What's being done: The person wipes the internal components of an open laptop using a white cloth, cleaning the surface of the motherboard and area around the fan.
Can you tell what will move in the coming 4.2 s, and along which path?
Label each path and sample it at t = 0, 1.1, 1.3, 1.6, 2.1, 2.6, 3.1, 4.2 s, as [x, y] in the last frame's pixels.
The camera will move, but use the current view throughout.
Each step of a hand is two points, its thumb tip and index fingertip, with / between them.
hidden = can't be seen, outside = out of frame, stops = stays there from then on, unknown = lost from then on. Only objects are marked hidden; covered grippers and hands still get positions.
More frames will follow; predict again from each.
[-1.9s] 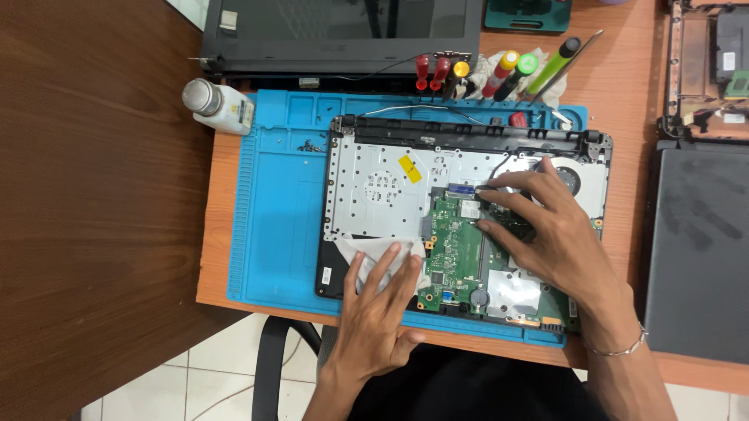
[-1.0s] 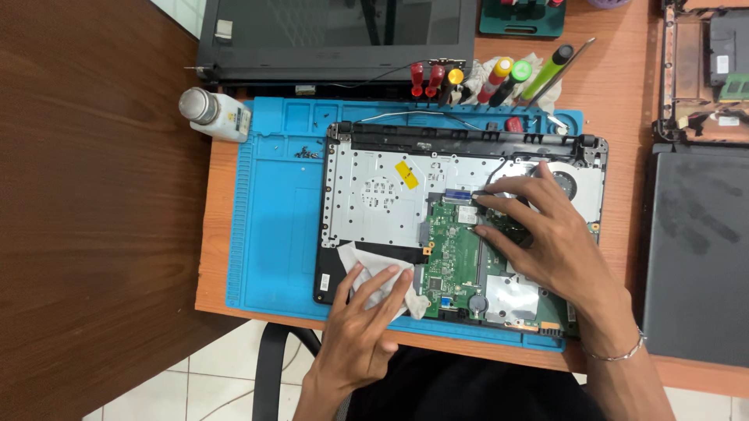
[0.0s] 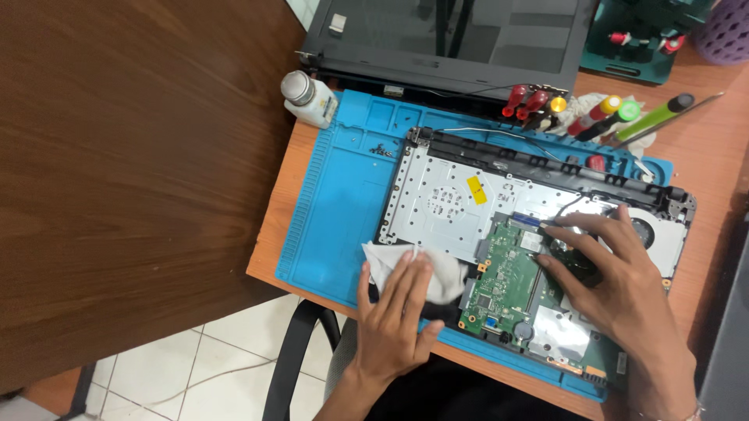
white cleaning cloth: [419, 271] [405, 272] [381, 257] [378, 258] [377, 252] [349, 254] [366, 255] [383, 269]
left hand: [439, 318]/[426, 266] [420, 297]/[413, 269] [405, 286]/[391, 257] [399, 287]/[387, 260] [395, 280]/[388, 259] [337, 256]/[337, 243] [378, 271]/[378, 256] [415, 294]/[398, 265]

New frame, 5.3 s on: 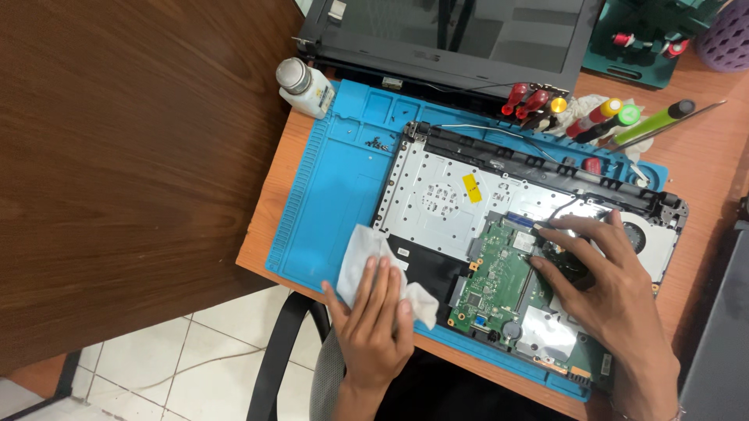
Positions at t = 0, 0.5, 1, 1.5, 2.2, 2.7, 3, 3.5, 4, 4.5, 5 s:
white cleaning cloth: [380, 274] [383, 286] [385, 290] [393, 291] [410, 282] [415, 284] [424, 284] [438, 280] [436, 282] [425, 294] [418, 297]
left hand: [401, 300]/[393, 268] [395, 305]/[394, 280] [399, 309]/[404, 277] [410, 313]/[414, 282] [433, 316]/[435, 281] [431, 324]/[442, 294] [442, 326]/[449, 280] [452, 326]/[459, 274] [445, 320]/[462, 278] [430, 332]/[447, 322] [418, 321]/[429, 317]

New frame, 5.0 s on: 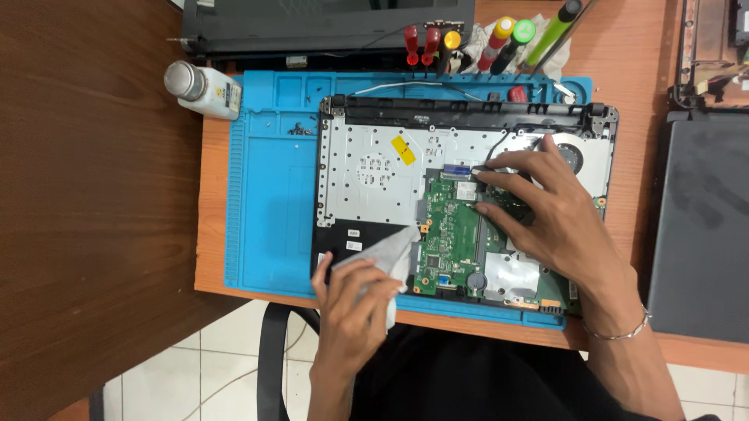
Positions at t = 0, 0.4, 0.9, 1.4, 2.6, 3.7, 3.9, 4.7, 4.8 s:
white cleaning cloth: [382, 265] [381, 266] [371, 265] [371, 287] [350, 266] [390, 278] [382, 277] [344, 274] [331, 268]
left hand: [388, 288]/[397, 282] [394, 295]/[400, 279] [379, 294]/[385, 284] [385, 297]/[392, 287] [354, 281]/[365, 274] [387, 294]/[393, 292] [381, 297]/[385, 295] [350, 290]/[352, 274] [344, 288]/[346, 272]

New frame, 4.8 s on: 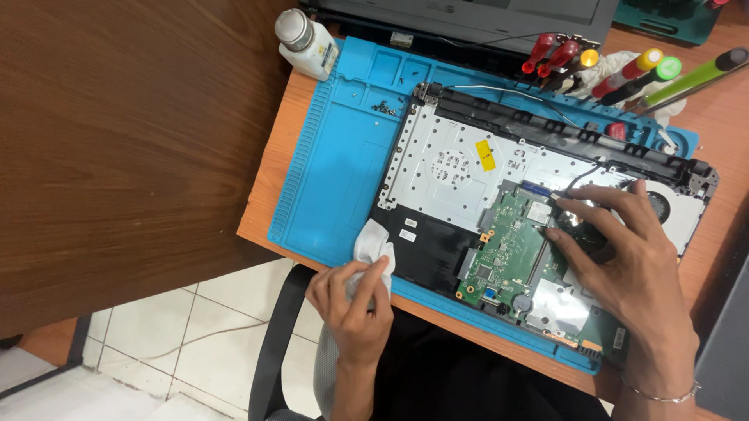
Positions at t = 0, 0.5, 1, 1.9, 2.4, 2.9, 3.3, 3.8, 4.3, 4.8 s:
white cleaning cloth: [372, 254] [381, 258] [391, 270] [361, 298] [380, 288] [388, 279] [397, 273] [385, 258] [385, 249] [381, 252]
left hand: [378, 276]/[386, 262] [386, 282]/[396, 273] [398, 294]/[408, 283] [340, 282]/[333, 282] [387, 265]/[377, 256] [403, 273]/[403, 260] [406, 273]/[408, 257] [397, 265]/[389, 238] [389, 256]/[388, 231] [386, 258]/[390, 238]

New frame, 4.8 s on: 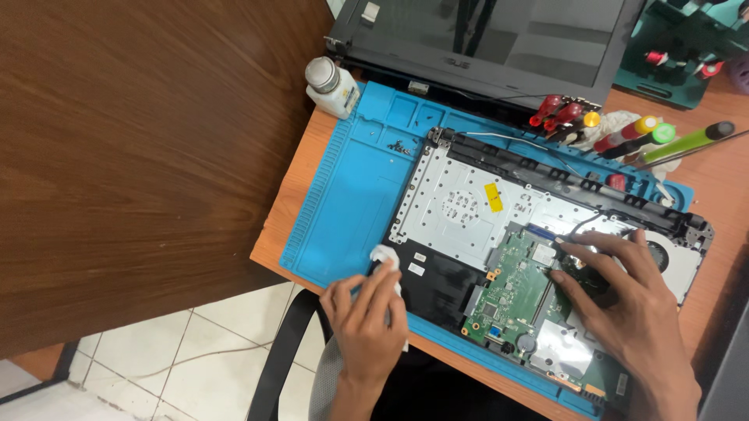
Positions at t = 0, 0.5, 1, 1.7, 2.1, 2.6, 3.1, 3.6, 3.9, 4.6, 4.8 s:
white cleaning cloth: [387, 282] [393, 289] [399, 247] [414, 225] [430, 240] [460, 251] [483, 221] [471, 175] [476, 178] [506, 199] [508, 191]
left hand: [392, 288]/[397, 269] [391, 284]/[394, 265] [400, 235]/[405, 218] [433, 257]/[433, 213] [450, 289]/[450, 236] [475, 313]/[481, 256] [509, 295]/[500, 224] [493, 239]/[476, 179] [511, 241]/[485, 180] [527, 260]/[521, 203] [528, 252]/[521, 195]

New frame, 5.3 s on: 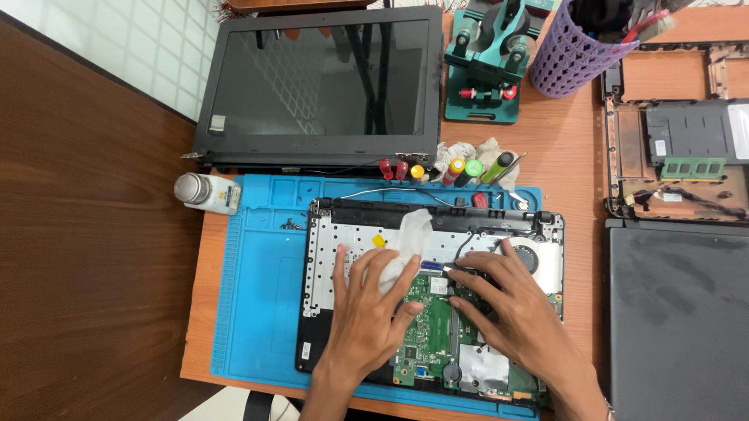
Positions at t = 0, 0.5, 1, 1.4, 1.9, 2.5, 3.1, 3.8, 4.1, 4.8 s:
white cleaning cloth: [403, 246] [392, 246] [339, 226] [323, 225] [317, 232] [321, 229] [316, 296] [322, 295] [333, 294] [337, 264]
left hand: [423, 302]/[418, 260] [407, 302]/[400, 256] [377, 279]/[341, 235] [364, 268]/[326, 231] [364, 280]/[320, 238] [362, 275]/[327, 228] [370, 335]/[331, 289] [375, 333]/[330, 297] [385, 346]/[348, 298] [387, 324]/[348, 273]

